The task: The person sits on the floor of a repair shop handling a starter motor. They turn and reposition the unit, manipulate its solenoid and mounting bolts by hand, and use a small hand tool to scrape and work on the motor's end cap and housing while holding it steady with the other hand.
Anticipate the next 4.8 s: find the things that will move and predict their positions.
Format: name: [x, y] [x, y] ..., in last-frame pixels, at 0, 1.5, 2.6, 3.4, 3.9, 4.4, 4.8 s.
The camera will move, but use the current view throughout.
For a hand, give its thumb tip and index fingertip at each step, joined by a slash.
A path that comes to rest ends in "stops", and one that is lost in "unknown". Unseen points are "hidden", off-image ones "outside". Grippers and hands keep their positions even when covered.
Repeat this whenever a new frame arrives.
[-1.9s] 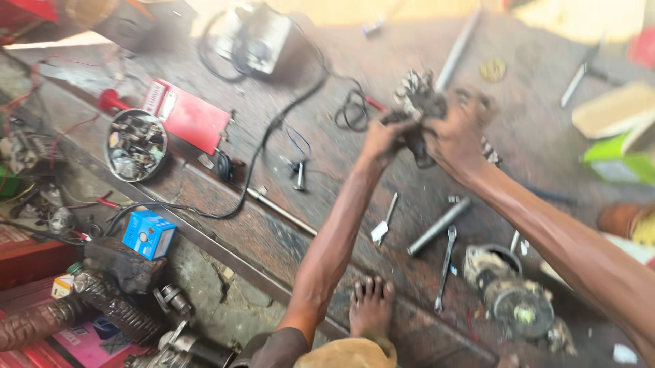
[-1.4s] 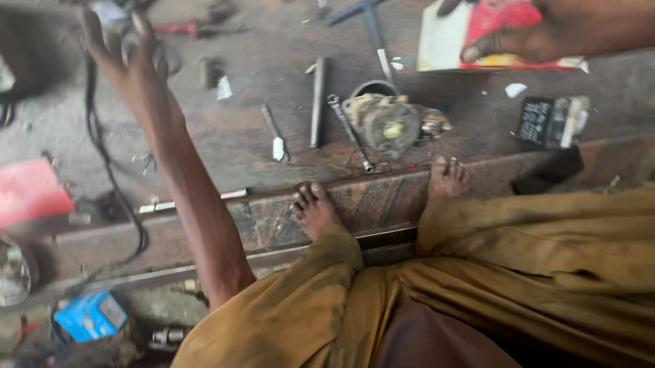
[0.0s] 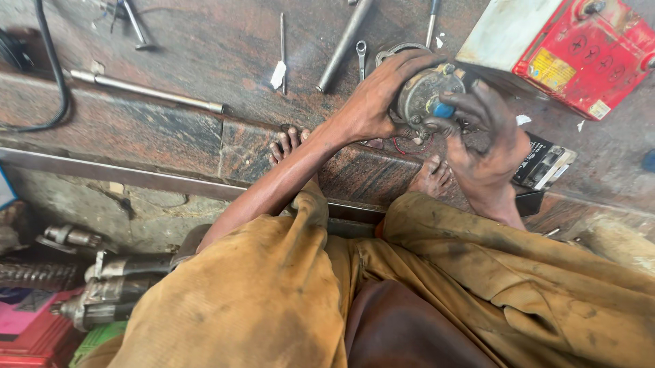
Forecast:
starter motor: [430, 94] [428, 105] [414, 99] [402, 98] [403, 101] [402, 82] [372, 42]
red and white battery: [568, 49] [568, 49] [568, 49] [568, 49] [568, 49] [568, 49] [512, 72]
left hand: [414, 133]/[438, 58] [440, 151]/[451, 90] [416, 126]/[427, 76] [401, 128]/[408, 52] [404, 135]/[411, 53] [386, 117]/[398, 47] [345, 131]/[338, 20]
right hand: [443, 123]/[475, 93] [470, 51]/[468, 56] [436, 84]/[453, 48] [419, 27]/[448, 10] [414, 2]/outside unknown

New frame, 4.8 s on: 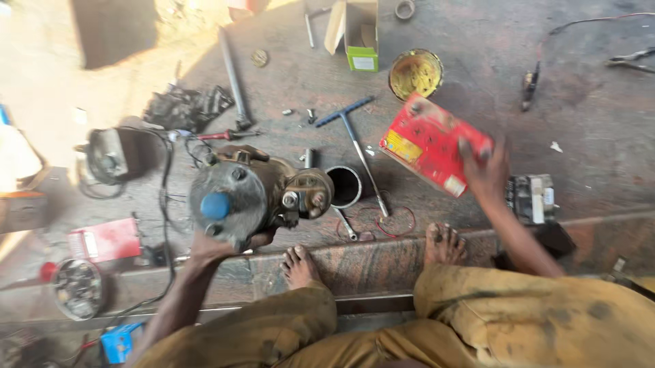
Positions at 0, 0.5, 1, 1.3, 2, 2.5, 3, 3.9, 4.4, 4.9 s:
starter motor: [251, 194] [390, 158] [411, 172] [412, 164] [421, 160] [421, 159] [424, 156] [436, 154] [439, 162] [442, 171]
red and white battery: [435, 143] [462, 199] stops
flat metal strip: hidden [483, 147] [483, 147] [483, 147] [483, 147] [483, 147] [483, 147] [483, 178] [483, 197] [482, 200]
left hand: [268, 239]/[253, 187] [384, 167]/[408, 176] [407, 200]/[373, 156] [427, 176]/[391, 143] [443, 170]/[393, 144] [446, 171]/[385, 142] [451, 173]/[394, 143] [450, 162]/[390, 133] [454, 162]/[396, 136] [455, 166]/[406, 147]
right hand: [460, 139]/[494, 123] [440, 154]/[412, 139] [436, 188]/[436, 157] [434, 187]/[436, 153] [450, 175]/[438, 151] [483, 161]/[510, 127] [478, 176]/[489, 154] [496, 163]/[500, 154] [504, 209]/[489, 189] [499, 206]/[488, 190]

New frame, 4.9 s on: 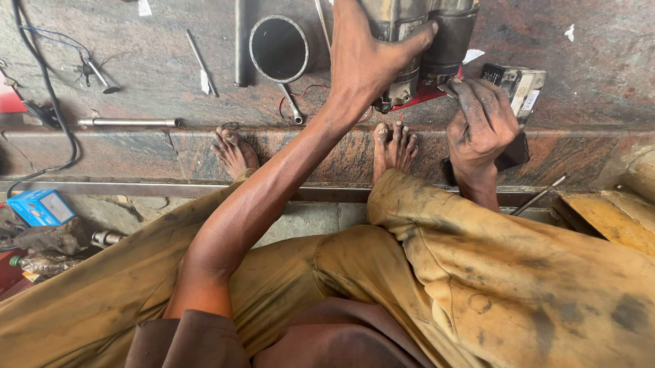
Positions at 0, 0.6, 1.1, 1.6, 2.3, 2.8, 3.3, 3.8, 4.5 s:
starter motor: [411, 39] [412, 31] [409, 22] [413, 21] [413, 36] [413, 47] [413, 37] [413, 26] [422, 21]
flat metal strip: [447, 89] [443, 84] [446, 73] [449, 70] [447, 71] [444, 69] [445, 67] [447, 66] [459, 63]
left hand: [429, 33]/outside [427, 34]/outside [425, 21]/outside [424, 12]/outside unknown
right hand: [464, 99]/[459, 77] [458, 102]/[457, 78] [459, 92]/[458, 66] [462, 86]/[464, 62] [465, 93]/[459, 68] [470, 90]/[460, 66] [472, 89]/[460, 67] [469, 87]/[461, 61] [478, 87]/[471, 59]

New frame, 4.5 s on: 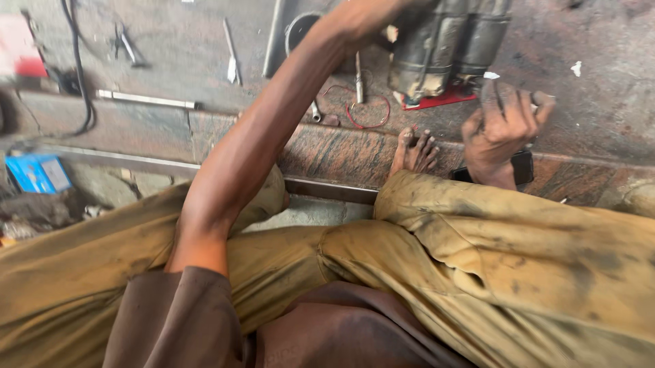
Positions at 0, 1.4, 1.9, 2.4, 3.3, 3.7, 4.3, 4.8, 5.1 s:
starter motor: [445, 43] hidden hidden [452, 60] [441, 9] [449, 21] outside outside outside
flat metal strip: [475, 84] [487, 90] [490, 92] [484, 91] outside outside hidden hidden hidden
right hand: [490, 108]/[486, 82] [495, 113]/[499, 82] [496, 111]/[500, 85] [493, 114]/[497, 86] [502, 14]/outside [504, 78]/[557, 17] [588, 57]/outside [449, 40]/outside [409, 51]/outside

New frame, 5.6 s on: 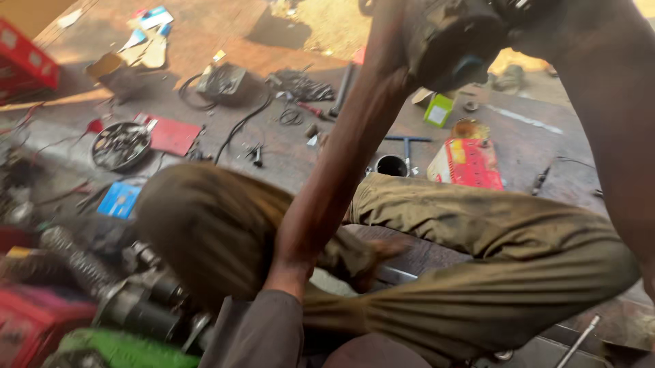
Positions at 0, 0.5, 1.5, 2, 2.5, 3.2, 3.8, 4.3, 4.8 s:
starter motor: [463, 39] [400, 139] [409, 175] [401, 155] [409, 167] [403, 154] [398, 156] [398, 156] [404, 156]
thin metal rod tool: [326, 172] [326, 172] [326, 172] [326, 172] [326, 172] [326, 172] [326, 172] [331, 168] [425, 208]
left hand: outside [386, 108]/[399, 118] [389, 135]/[394, 139] [392, 149]/[410, 164] [395, 151]/[411, 163] [406, 184]/[392, 141] [266, 123]/[256, 123] [280, 129]/[283, 131] [394, 182]/[408, 126]
right hand: outside [429, 116]/[413, 119] [445, 181]/[427, 190] [406, 126]/[421, 124] unknown

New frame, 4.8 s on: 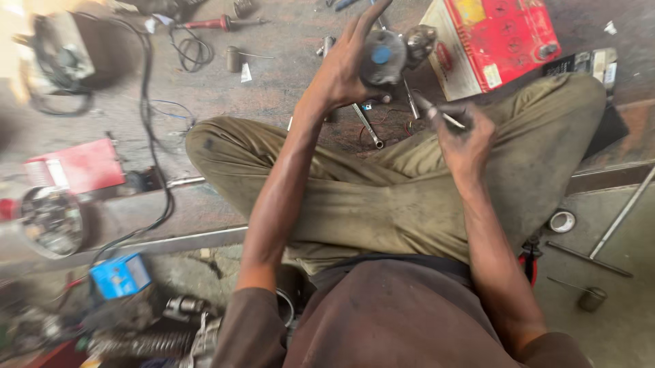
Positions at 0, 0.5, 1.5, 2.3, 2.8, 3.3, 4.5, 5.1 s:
starter motor: [389, 56] [358, 67] [350, 61] [273, 80] [308, 81] [314, 77] [316, 89] [318, 86]
wide hollow metal cylinder: [370, 77] [370, 77] [370, 77] [370, 77] [379, 78] [373, 17] [375, 8] [375, 8]
thin metal rod tool: [442, 114] [395, 90] [413, 86] hidden hidden [400, 100] hidden hidden
left hand: [388, 99]/outside [381, 102]/[323, 49] [365, 96]/[345, 48] [275, 70]/[297, 62] [275, 85]/[302, 66] [285, 83]/[306, 67] [300, 78]/[313, 72] [297, 81]/[313, 71]
right hand: [428, 117]/[435, 113] [405, 114]/[406, 101] [414, 106]/[424, 96] [396, 97]/[404, 69] [363, 114]/[366, 47] [361, 50]/outside [360, 82]/[362, 64] [367, 86]/[353, 65]

